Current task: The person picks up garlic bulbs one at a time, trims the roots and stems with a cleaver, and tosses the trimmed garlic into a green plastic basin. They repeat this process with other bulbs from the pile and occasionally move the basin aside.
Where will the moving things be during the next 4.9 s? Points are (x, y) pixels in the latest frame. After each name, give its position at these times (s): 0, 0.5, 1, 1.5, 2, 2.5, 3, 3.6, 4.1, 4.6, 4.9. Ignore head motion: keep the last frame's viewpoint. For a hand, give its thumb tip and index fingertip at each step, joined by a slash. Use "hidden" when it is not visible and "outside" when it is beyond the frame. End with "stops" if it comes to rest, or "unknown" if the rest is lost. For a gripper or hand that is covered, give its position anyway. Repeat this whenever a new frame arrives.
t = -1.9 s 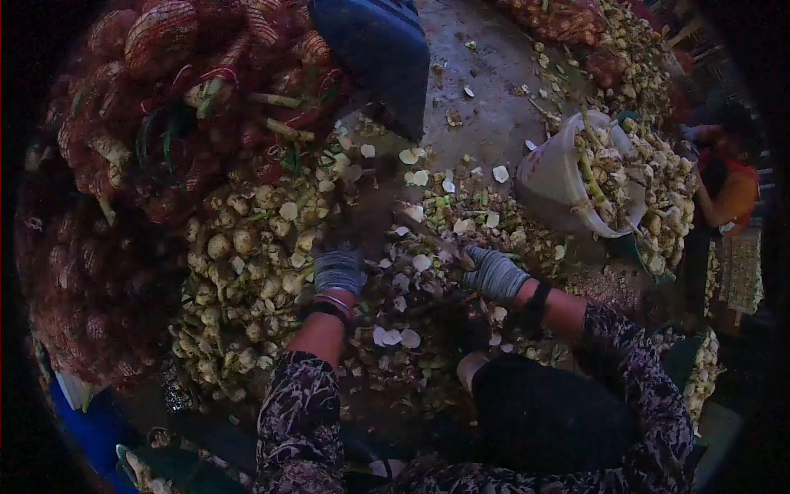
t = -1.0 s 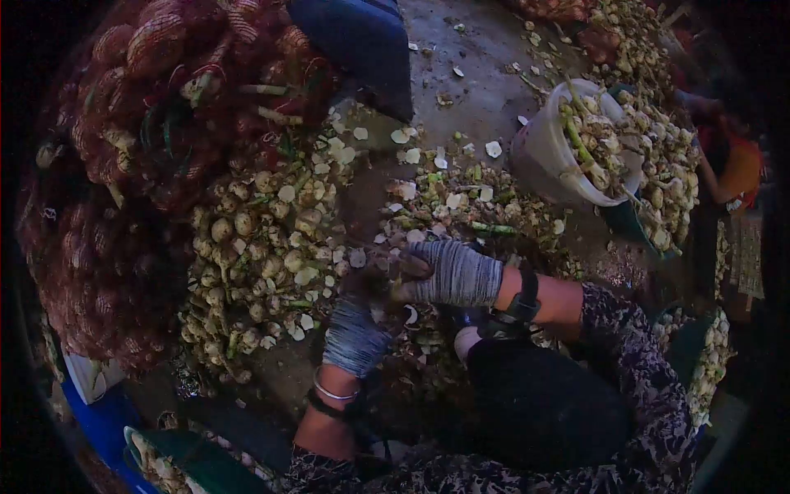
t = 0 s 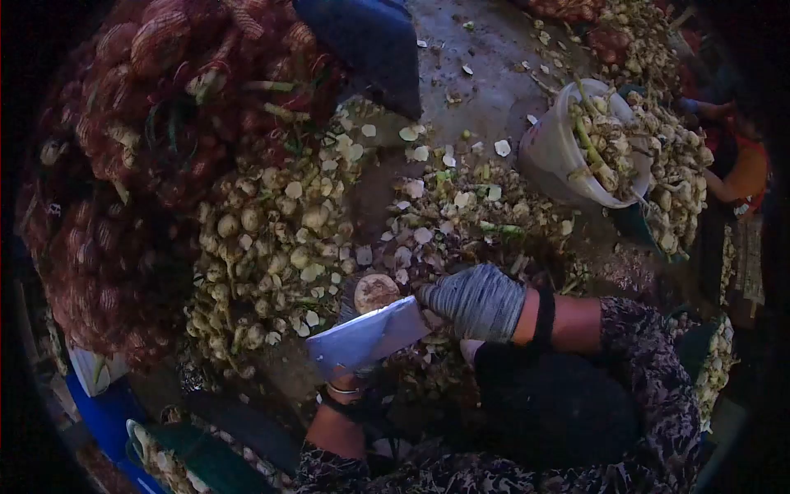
steel cleaver: (369, 335) (435, 236) (430, 233) (420, 243) (381, 277) (376, 242) (363, 320) (368, 347) (422, 249) (413, 247) (424, 253)
garlic bulb: (375, 294) (260, 395) hidden hidden hidden hidden hidden hidden hidden hidden hidden
garlic bulb: hidden hidden hidden hidden (353, 300) (359, 298) (354, 301) (369, 313) (315, 357) hidden hidden
left hand: (385, 319)/(386, 293) (260, 401)/(255, 370) (269, 331)/(250, 305) (337, 236)/(317, 245) (352, 307)/(345, 285) (364, 301)/(357, 281) (358, 312)/(370, 289) (376, 326)/(385, 309) (288, 348)/(308, 332) (286, 309)/(296, 286) (361, 259)/(346, 254)
right hand: (441, 310)/(433, 301) (478, 259)/(480, 240) (469, 267)/(469, 246) (461, 267)/(462, 247) (436, 294)/(429, 278) (388, 285)/(387, 265) (436, 300)/(422, 287) (441, 323)/(424, 315) (461, 263)/(454, 246) (450, 266)/(451, 253) (463, 270)/(467, 262)

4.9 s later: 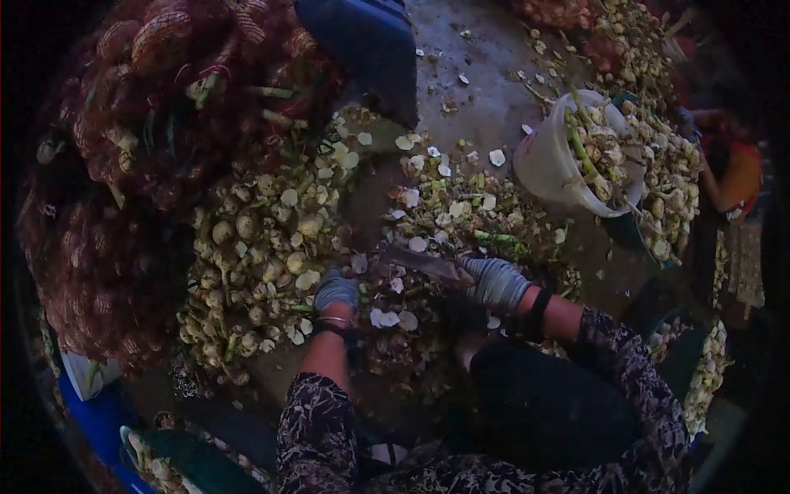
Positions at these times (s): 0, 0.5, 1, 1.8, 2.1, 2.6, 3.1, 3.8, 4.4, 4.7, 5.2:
steel cleaver: (420, 262) (413, 213) (414, 232) (415, 258) (371, 251) (360, 280) (360, 348) (413, 252) (445, 244) (423, 238) (358, 346)
garlic bulb: hidden hidden hidden (365, 322) (373, 328) (349, 312) (365, 311) outside hidden hidden hidden
garlic bulb: hidden hidden hidden hidden hidden hidden hidden hidden hidden (381, 258) (347, 315)
left hand: (356, 267)/(341, 262) (428, 304)/(421, 273) (312, 268)/(298, 247) (380, 325)/(366, 302) (380, 328)/(366, 298) (368, 325)/(364, 294) (369, 324)/(378, 310) (150, 491)/(156, 491) (327, 233)/(313, 218) (377, 264)/(366, 238) (367, 339)/(344, 296)
right hand: (458, 279)/(462, 271) (431, 275)/(418, 266) (608, 152)/(606, 127) (428, 287)/(435, 265) (391, 299)/(389, 277) (413, 297)/(412, 280) (426, 320)/(415, 313) (451, 274)/(447, 257) (469, 275)/(469, 256) (454, 271)/(456, 251) (432, 335)/(420, 319)

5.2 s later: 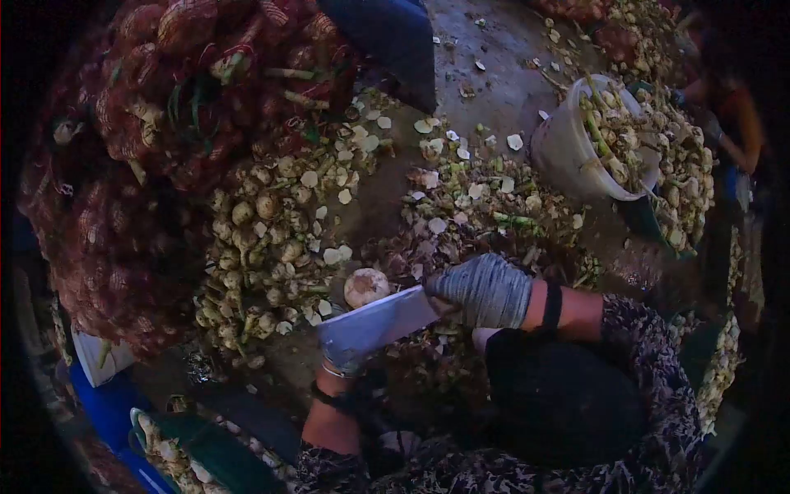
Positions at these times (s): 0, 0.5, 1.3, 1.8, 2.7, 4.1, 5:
steel cleaver: (377, 321) (385, 314) (401, 233) (428, 250) (443, 237) (393, 280) (399, 229)
garlic bulb: (367, 289) (381, 289) (409, 283) (343, 323) hidden hidden hidden
left hand: (386, 313)/(364, 271) (399, 309)/(383, 276) (390, 289)/(368, 265) (337, 329)/(332, 310) (349, 276)/(336, 259) (386, 272)/(391, 259) (410, 282)/(402, 261)
right hand: (452, 311)/(440, 294) (452, 294)/(439, 282) (421, 289)/(414, 249) (482, 263)/(472, 249) (472, 265)/(479, 253) (458, 278)/(452, 261) (424, 270)/(428, 257)

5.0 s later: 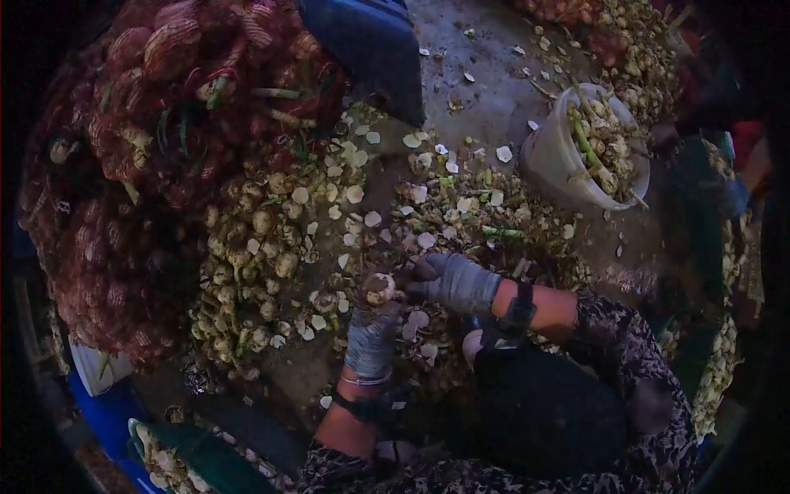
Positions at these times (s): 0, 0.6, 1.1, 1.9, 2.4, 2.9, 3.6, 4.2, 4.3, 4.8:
steel cleaver: (385, 247) (373, 324) (426, 255) (419, 268) (361, 339) (387, 331) (366, 354) (404, 239) (389, 250) (370, 335)
garlic bulb: (378, 289) (367, 311) (357, 332) hidden hidden hidden hidden hidden hidden hidden
garlic bulb: hidden hidden hidden (326, 298) (365, 302) (377, 310) (374, 308) (383, 320) (400, 306) hidden
left hand: (396, 299)/(389, 278) (376, 309)/(397, 297) (354, 331)/(360, 310) (328, 301)/(316, 296) (376, 320)/(361, 300) (394, 325)/(379, 301) (406, 332)/(400, 308) (416, 329)/(380, 298) (425, 322)/(386, 282) (390, 314)/(394, 295)
right hand: (410, 287)/(415, 273) (448, 314)/(438, 304) (471, 268)/(467, 255) (461, 281)/(460, 267) (435, 322)/(420, 312) (443, 301)/(432, 298) (439, 328)/(422, 315) (433, 279)/(430, 256) (416, 294)/(413, 270) (439, 320)/(418, 296)

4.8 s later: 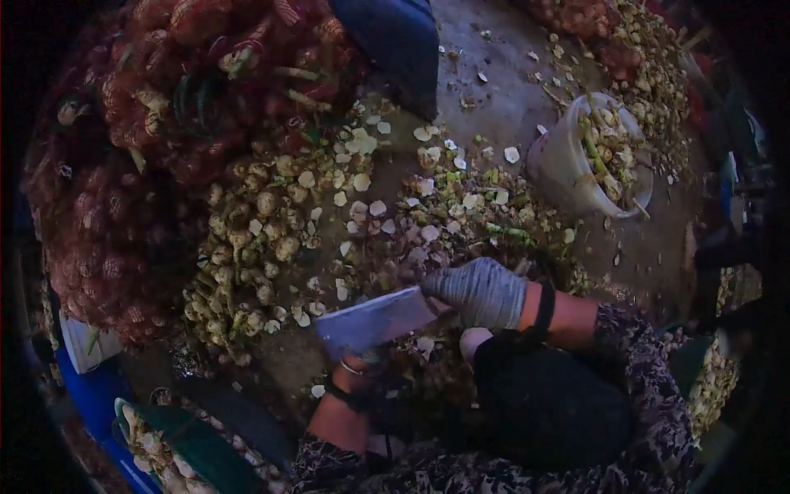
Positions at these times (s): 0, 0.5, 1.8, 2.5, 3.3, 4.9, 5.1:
steel cleaver: (374, 321) (435, 243) (417, 258) (400, 277) (401, 209) (459, 213) (435, 228)
garlic bulb: hidden hidden hidden (392, 307) (382, 287) (391, 336) (169, 401)
left hand: (393, 303)/(397, 284) (137, 421)/(133, 414) (301, 232)/(310, 247) (392, 291)/(398, 272) (406, 309)/(397, 269) (380, 328)/(381, 298) (163, 424)/(183, 378)
right hand: (444, 310)/(424, 285) (476, 271)/(474, 262) (455, 285)/(456, 268) (451, 296)/(455, 276) (416, 267)/(417, 262) (494, 236)/(494, 221) (479, 248)/(478, 237)

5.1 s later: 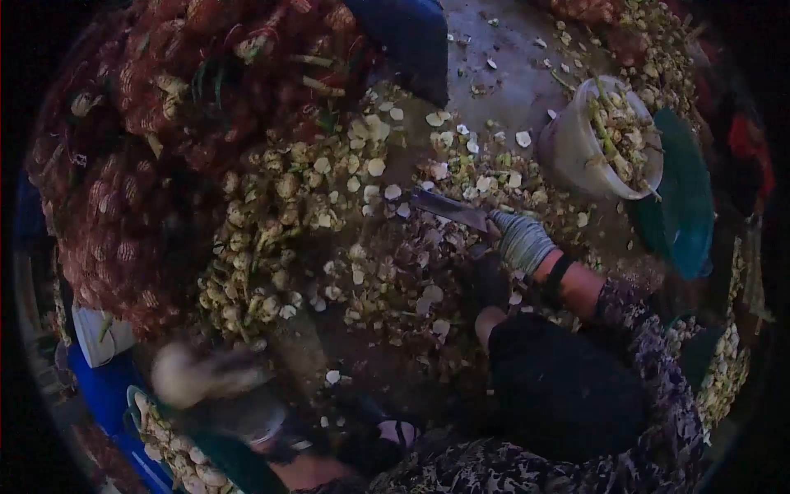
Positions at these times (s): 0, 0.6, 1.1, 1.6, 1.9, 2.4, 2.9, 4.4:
steel cleaver: (449, 209) (448, 224) (392, 273) (396, 208) (422, 201) (396, 304) (457, 210) (374, 308)
garlic bulb: hidden hidden (397, 250) (405, 294) (396, 270) (394, 280) (367, 305) hidden
left hand: (173, 399)/(195, 350) (363, 251)/(352, 242) (399, 283)/(398, 263) (423, 295)/(415, 261) (421, 278)/(412, 252) (389, 295)/(408, 285) (375, 303)/(366, 287) (383, 312)/(388, 291)
right hand: (493, 228)/(492, 218) (483, 249)/(489, 238) (453, 276)/(446, 260) (421, 257)/(417, 243) (436, 242)/(433, 224) (467, 280)/(454, 274) (498, 236)/(489, 215) (441, 293)/(436, 280)

